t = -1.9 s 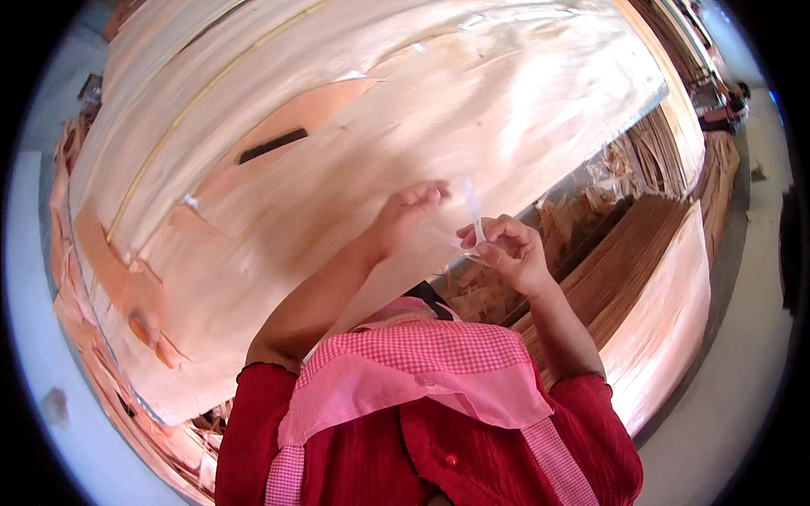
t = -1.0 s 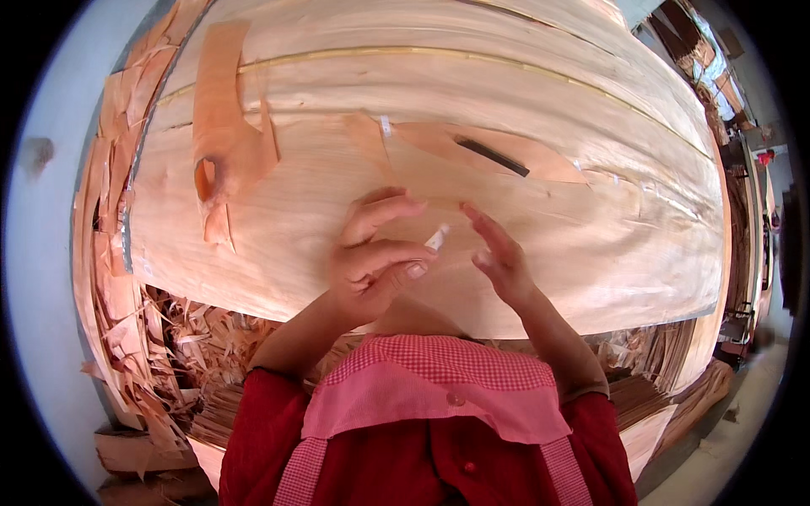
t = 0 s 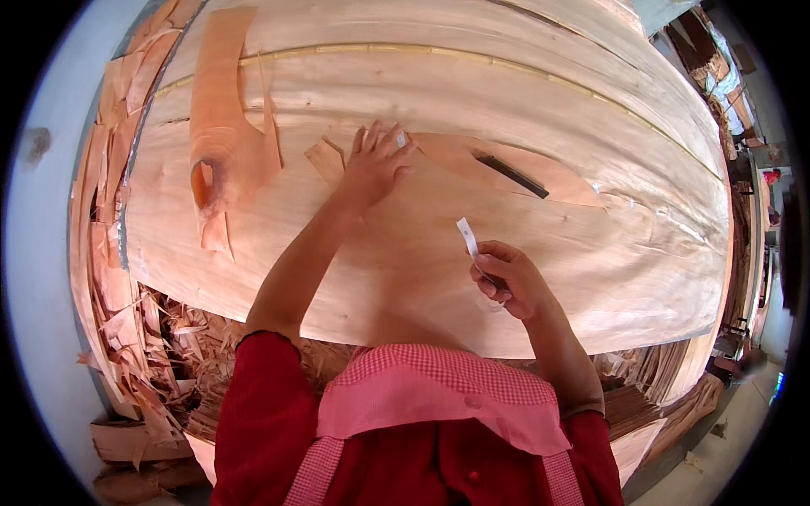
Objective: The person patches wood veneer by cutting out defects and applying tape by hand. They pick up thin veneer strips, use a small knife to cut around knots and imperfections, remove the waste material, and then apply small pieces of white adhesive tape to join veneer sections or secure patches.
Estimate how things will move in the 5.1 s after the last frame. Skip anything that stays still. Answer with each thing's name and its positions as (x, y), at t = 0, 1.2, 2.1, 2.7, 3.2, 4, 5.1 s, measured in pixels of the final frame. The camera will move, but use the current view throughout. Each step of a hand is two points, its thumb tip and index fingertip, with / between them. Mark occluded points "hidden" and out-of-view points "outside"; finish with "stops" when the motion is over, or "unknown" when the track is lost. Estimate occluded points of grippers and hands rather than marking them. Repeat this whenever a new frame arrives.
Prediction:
short white tape strip: (470, 240) (428, 145) (418, 149) (423, 163) (444, 172) (550, 269) (630, 283)
black utility knife: (513, 176) (513, 176) (513, 176) (513, 176) (513, 176) (504, 171) (642, 304)
leaf-shaped veneer patch: (509, 168) (509, 168) (509, 168) (509, 168) (509, 168) (509, 168) (513, 192)
left hand: (403, 171)/(408, 148) (410, 161)/(412, 139) (400, 139)/(402, 125) (401, 152)/(413, 141) (407, 180)/(420, 161) (520, 182)/(523, 176) (534, 182)/(532, 169)
right hand: (482, 256)/(471, 253) (428, 142)/(426, 147) (421, 148)/(421, 152) (418, 153)/(418, 158) (450, 182)/(452, 185) (560, 272)/(546, 270) (636, 296)/(628, 293)

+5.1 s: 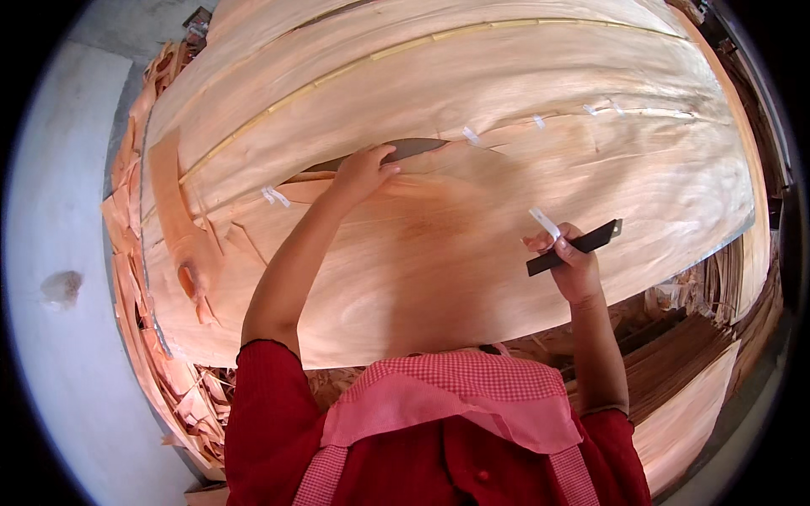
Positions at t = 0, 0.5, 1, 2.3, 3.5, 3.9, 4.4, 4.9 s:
short white tape strip: (547, 226) (541, 239) (554, 255) (518, 140) (489, 153) (495, 162) (546, 137) (507, 152)
black utility knife: (575, 248) (567, 262) (577, 282) (535, 164) (516, 171) (516, 174) (558, 143) (530, 166)
leaf-shaped veneer patch: (377, 188) (388, 187) (388, 187) (382, 170) (376, 168) stops
thin veneer sliver: hidden (437, 148) (448, 153) hidden (580, 235) stops
left hand: (396, 168)/(391, 155) (425, 159)/(420, 154) (427, 149)/(423, 146) (463, 189)/(464, 151) (480, 176)/(480, 147) (482, 179)/(489, 157) (487, 177)/(489, 154) (500, 178)/(499, 153)
right hand: (562, 239)/(553, 240) (553, 251)/(546, 252) (566, 269)/(559, 270) (523, 147)/(518, 145) (496, 161)/(498, 169) (500, 162)/(502, 171) (546, 153)/(550, 157) (511, 159)/(510, 166)

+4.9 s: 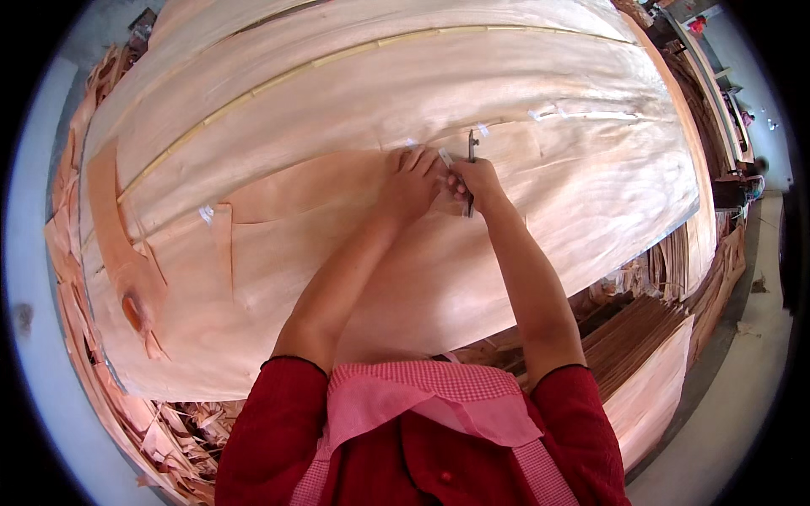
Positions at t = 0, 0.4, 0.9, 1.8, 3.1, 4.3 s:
short white tape strip: (447, 161) (479, 199) (411, 155) (298, 187) (309, 218) (405, 166)
black utility knife: (471, 173) (478, 164) (427, 182) (307, 174) (336, 225) (420, 152)
left hand: (440, 187)/(438, 162) (445, 189)/(446, 164) (301, 206)/(290, 175) (283, 207)/(267, 177) (308, 242)/(292, 211) (379, 209)/(374, 176)
right hand: (451, 167)/(450, 175) (461, 164)/(464, 170) (401, 184)/(402, 183) (285, 180)/(288, 186) (313, 221)/(318, 229) (414, 171)/(418, 169)

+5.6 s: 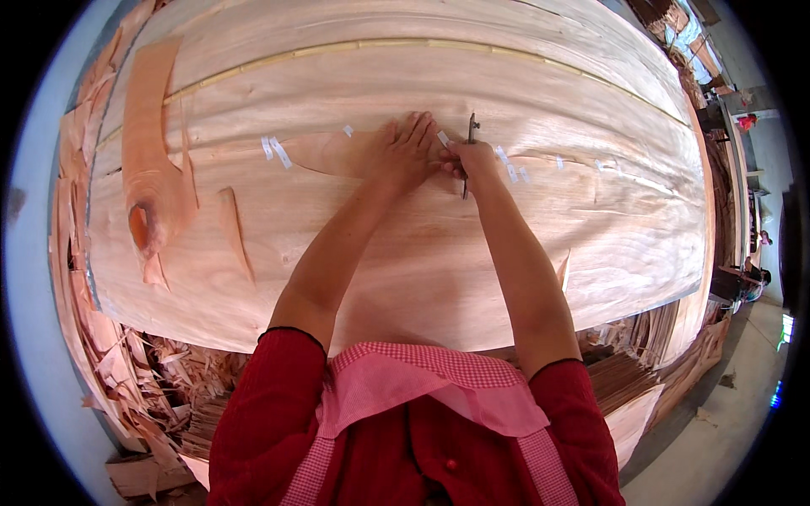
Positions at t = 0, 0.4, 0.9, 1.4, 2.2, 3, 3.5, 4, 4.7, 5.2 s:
short white tape strip: (445, 142) (411, 150) (362, 164) (314, 141) hidden hidden hidden hidden hidden hidden
black utility knife: (470, 154) (457, 125) (387, 158) (327, 117) (339, 120) (526, 342) (584, 379) (636, 381) (679, 319) (693, 271)
veneer piece with a knot hole: (154, 168) (154, 168) (154, 168) (154, 168) (154, 168) (150, 141) (617, 160) (630, 200) (621, 190) (621, 190)
left hand: (438, 159)/(433, 123) (437, 168)/(442, 137) (302, 154)/(274, 126) (306, 155)/(281, 130) (309, 161)/(283, 137) (122, 199)/(116, 190) (661, 248)/(670, 214) (680, 239)/(680, 213) (655, 239)/(656, 228) (696, 262)/(700, 249)
right hand: (449, 144)/(447, 149) (451, 139)/(465, 144) (363, 159)/(366, 158) (307, 132)/(312, 134) (326, 137)/(328, 139) (517, 351)/(528, 337) (578, 382)/(578, 375) (634, 372)/(634, 366) (677, 323)/(675, 319) (678, 317)/(676, 321)

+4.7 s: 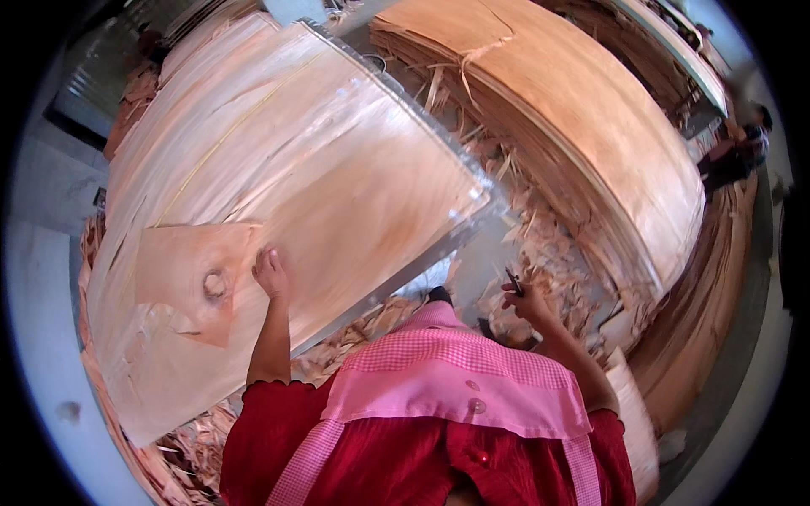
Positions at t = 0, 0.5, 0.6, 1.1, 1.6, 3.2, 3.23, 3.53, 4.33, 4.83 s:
black utility knife: (515, 283) (532, 171) (533, 154) (535, 94) (465, 54) hidden hidden hidden (361, 75) (361, 31)
long white tape strip: hidden hidden hidden hidden hidden hidden hidden (371, 44) (435, 87) (485, 103)
left hand: (288, 255)/(280, 244) (474, 172)/(457, 150) (471, 172)/(451, 152) (375, 93)/(347, 90) (348, 92)/(323, 99) (387, 57)/(385, 60) (384, 60)/(380, 67) (376, 53)/(376, 57) (547, 174)/(549, 179) (496, 119)/(493, 122)
right hand: (507, 295)/(504, 289) (601, 239)/(602, 246) (610, 217)/(611, 223) (532, 96)/(527, 98) (470, 61)/(468, 62) (384, 51)/(384, 58) (382, 52)/(383, 58) (380, 56)/(378, 61) (365, 76)/(360, 78) (375, 46)/(371, 55)

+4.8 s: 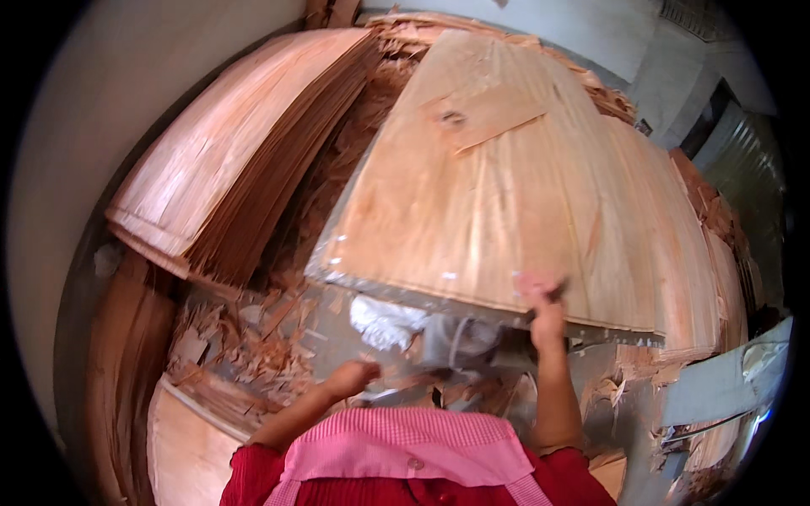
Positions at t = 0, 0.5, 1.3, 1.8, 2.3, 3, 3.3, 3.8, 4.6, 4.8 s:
black utility knife: (549, 299) (301, 321) (422, 169) (408, 215) (455, 171) (446, 192) (454, 155) (469, 181) stops
veneer piece with a knot hole: (487, 116) (487, 116) (487, 116) (487, 116) (483, 125) (414, 122) (422, 130) (425, 130) stops
long white tape strip: (368, 353) (288, 318) (501, 147) (484, 218) (487, 239) stops
left hand: (368, 376)/(370, 373) (266, 322)/(264, 317) (269, 212)/(274, 209) (373, 142)/(382, 139) (460, 115)/(466, 112) (397, 125)/(406, 128) (437, 116)/(451, 110) (458, 120)/(463, 122) (468, 160)/(487, 157) (467, 159)/(487, 156)
right hand: (517, 296)/(510, 289) (286, 332)/(286, 333) (428, 147)/(433, 145) (406, 215)/(412, 215) (464, 166)/(459, 167) (455, 184)/(461, 193) (454, 160)/(468, 155) (461, 181)/(472, 183) (465, 182)/(480, 178) (462, 182)/(479, 177)

